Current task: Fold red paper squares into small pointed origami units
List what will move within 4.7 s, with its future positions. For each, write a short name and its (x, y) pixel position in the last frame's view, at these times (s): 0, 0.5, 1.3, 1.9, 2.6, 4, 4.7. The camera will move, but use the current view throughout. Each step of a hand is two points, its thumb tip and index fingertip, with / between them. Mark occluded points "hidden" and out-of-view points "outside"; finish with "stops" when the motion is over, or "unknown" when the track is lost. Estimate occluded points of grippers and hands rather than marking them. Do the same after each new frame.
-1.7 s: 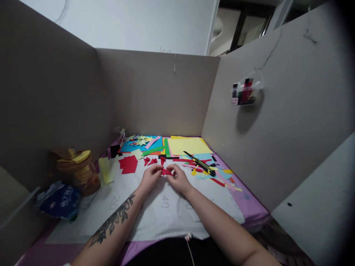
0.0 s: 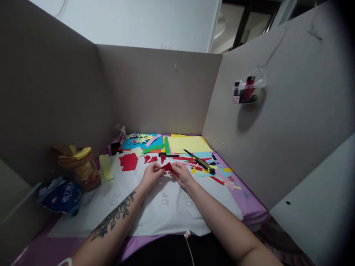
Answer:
folded red paper piece: (167, 168) (168, 172) (169, 173) (169, 175) (167, 171) (168, 174) (166, 174)
left hand: (165, 169)/(160, 169) (167, 173)/(163, 171) (168, 173)/(167, 173) (169, 174)/(168, 177) (165, 170)/(166, 172) (167, 172)/(167, 173) (164, 169)/(163, 170)
right hand: (171, 164)/(171, 167) (170, 170)/(171, 169) (170, 171)/(170, 173) (171, 173)/(170, 175) (170, 171)/(169, 172) (170, 172)/(172, 169) (170, 170)/(171, 167)

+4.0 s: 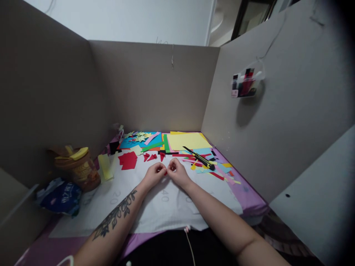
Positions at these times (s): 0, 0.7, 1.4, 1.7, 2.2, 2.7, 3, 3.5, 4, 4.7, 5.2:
folded red paper piece: (167, 171) (165, 172) (164, 173) (163, 174) (169, 156) stops
red paper square: (128, 161) (128, 161) (128, 161) (128, 161) (128, 161) (128, 161) (129, 159) (144, 157) (158, 163) (161, 161) (159, 164)
left hand: (166, 170)/(166, 170) (163, 167)/(162, 168) (163, 169)/(160, 162) (163, 171)/(162, 162) (130, 165)/(130, 161) (127, 167)/(130, 166) (134, 165)/(129, 159) (143, 158)/(140, 150) (157, 165)/(156, 158) (160, 163)/(160, 158) (163, 168)/(162, 161)
right hand: (169, 170)/(171, 167) (169, 168)/(170, 164) (167, 171)/(167, 166) (166, 172)/(166, 167) (173, 157)/(174, 153) (172, 155)/(172, 153) (176, 151)/(174, 150) (167, 161)/(166, 159) (170, 165)/(165, 159) (166, 164)/(166, 164) (165, 166)/(166, 166)

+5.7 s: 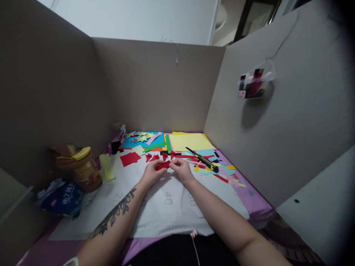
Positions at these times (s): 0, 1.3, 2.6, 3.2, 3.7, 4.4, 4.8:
left hand: (167, 169)/(166, 163) (166, 168)/(163, 170) (167, 169)/(166, 169) (168, 169)/(166, 170) (165, 168)/(165, 167) stops

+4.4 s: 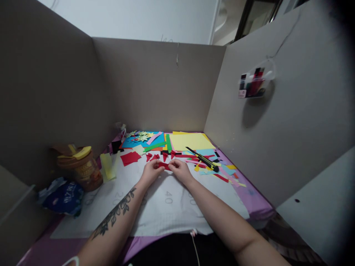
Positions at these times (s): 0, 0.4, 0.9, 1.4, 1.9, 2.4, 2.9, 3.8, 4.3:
right hand: (170, 165)/(169, 167) (170, 165)/(168, 165) (170, 165)/(169, 167) (170, 166)/(170, 169) (171, 167)/(170, 170) (170, 167)/(168, 168) (169, 169)/(169, 163) (171, 164)/(174, 157) (171, 164)/(174, 157)

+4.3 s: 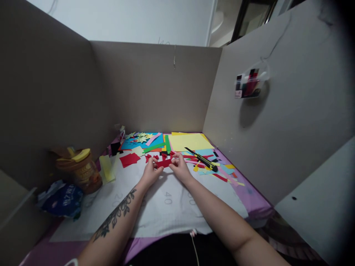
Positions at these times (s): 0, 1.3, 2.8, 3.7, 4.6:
red paper square: (164, 163) (167, 162) (162, 169) stops
left hand: (163, 167)/(157, 163) (163, 167)/(158, 162) (158, 171)/(158, 169) (157, 178)/(165, 180) (157, 180)/(165, 182)
right hand: (170, 165)/(173, 158) (168, 165)/(172, 156) (166, 175)/(162, 178) (169, 175)/(167, 176) (167, 171)/(169, 173)

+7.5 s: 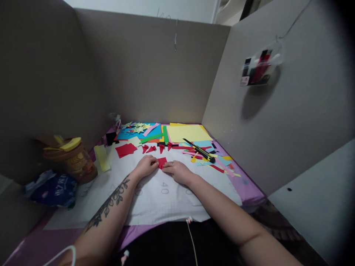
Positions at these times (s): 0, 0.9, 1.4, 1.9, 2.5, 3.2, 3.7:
left hand: (158, 163)/(158, 166) (157, 164)/(157, 167) (158, 164)/(158, 167) (158, 164)/(158, 166) (158, 164)/(158, 166) (159, 164)/(158, 166) (152, 159)/(155, 159)
right hand: (167, 171)/(161, 172) (167, 170)/(161, 172) (167, 171)/(161, 173) (168, 170)/(162, 171) (168, 170)/(161, 169) (166, 171)/(160, 171) (158, 172)/(154, 166)

